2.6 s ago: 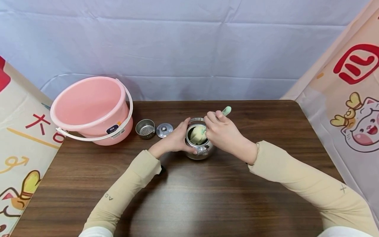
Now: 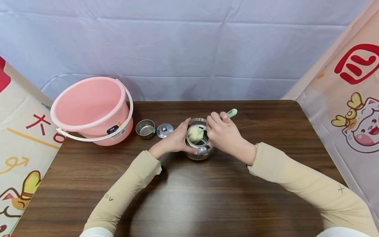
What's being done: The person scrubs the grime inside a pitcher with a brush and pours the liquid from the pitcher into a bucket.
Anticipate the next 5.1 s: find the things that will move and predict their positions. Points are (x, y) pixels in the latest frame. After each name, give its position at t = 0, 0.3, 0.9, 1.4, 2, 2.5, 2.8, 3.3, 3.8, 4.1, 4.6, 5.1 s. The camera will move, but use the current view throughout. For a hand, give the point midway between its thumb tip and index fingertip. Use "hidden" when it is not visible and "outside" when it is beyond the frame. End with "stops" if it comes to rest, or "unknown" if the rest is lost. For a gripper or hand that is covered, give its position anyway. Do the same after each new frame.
right hand: (218, 125) (217, 127) (218, 126) (218, 126) (220, 128) (218, 128) (217, 126) (219, 124) (219, 126) (218, 127) (219, 129) (220, 133)

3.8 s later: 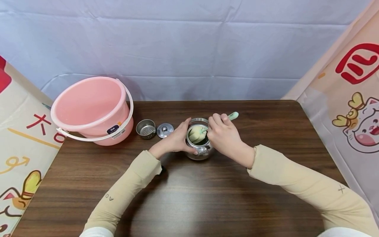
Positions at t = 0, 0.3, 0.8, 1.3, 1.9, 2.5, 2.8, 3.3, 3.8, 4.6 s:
right hand: (220, 126) (219, 127) (219, 129) (221, 133) (219, 132) (217, 127) (218, 127) (218, 127) (217, 128) (218, 134)

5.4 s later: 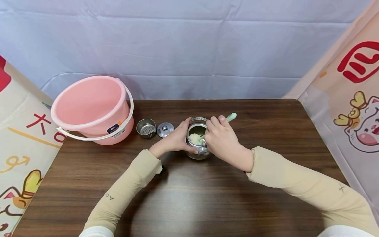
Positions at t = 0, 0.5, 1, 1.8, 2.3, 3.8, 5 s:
green-handled sponge brush: (212, 130) (212, 127) (213, 126) (220, 127) (223, 126) (245, 122) (261, 115)
right hand: (217, 134) (217, 127) (220, 126) (227, 128) (229, 127) (246, 121) (274, 118)

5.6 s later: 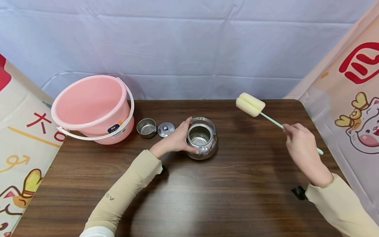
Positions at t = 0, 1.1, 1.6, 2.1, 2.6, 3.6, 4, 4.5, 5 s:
green-handled sponge brush: (278, 124) (288, 143) (290, 147) (290, 148) (289, 152) (288, 152) stops
right hand: (289, 128) (298, 147) (299, 151) (299, 152) (297, 155) (295, 155) (288, 144) (262, 135) (240, 130)

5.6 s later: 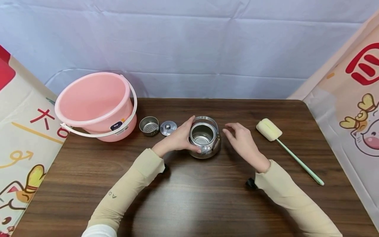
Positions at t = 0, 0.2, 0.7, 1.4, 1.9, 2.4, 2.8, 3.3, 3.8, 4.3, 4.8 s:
stainless steel teapot pitcher: (204, 138) (204, 138) (204, 138) (204, 138) (204, 138) (204, 138) (204, 138) (202, 138) (202, 137) (201, 134) (196, 123)
left hand: (202, 132) (202, 132) (202, 132) (202, 133) (195, 125) (188, 124) (183, 125) (189, 129) (191, 131) (189, 129) (184, 120)
right hand: (228, 127) (226, 126) (224, 125) (222, 126) (221, 127) (221, 127) (221, 127) (221, 127) (221, 127) (221, 123) (217, 112)

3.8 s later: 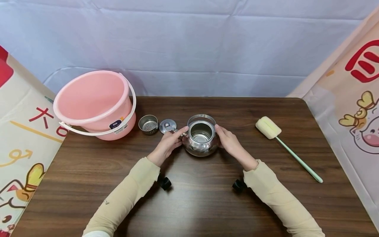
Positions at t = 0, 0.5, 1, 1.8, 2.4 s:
stainless steel teapot pitcher: (201, 136) (200, 132) (194, 121) (179, 102) (163, 86)
left hand: (190, 130) (188, 127) (183, 119) (165, 101) (146, 89)
right hand: (221, 125) (220, 121) (216, 110) (204, 93) (188, 81)

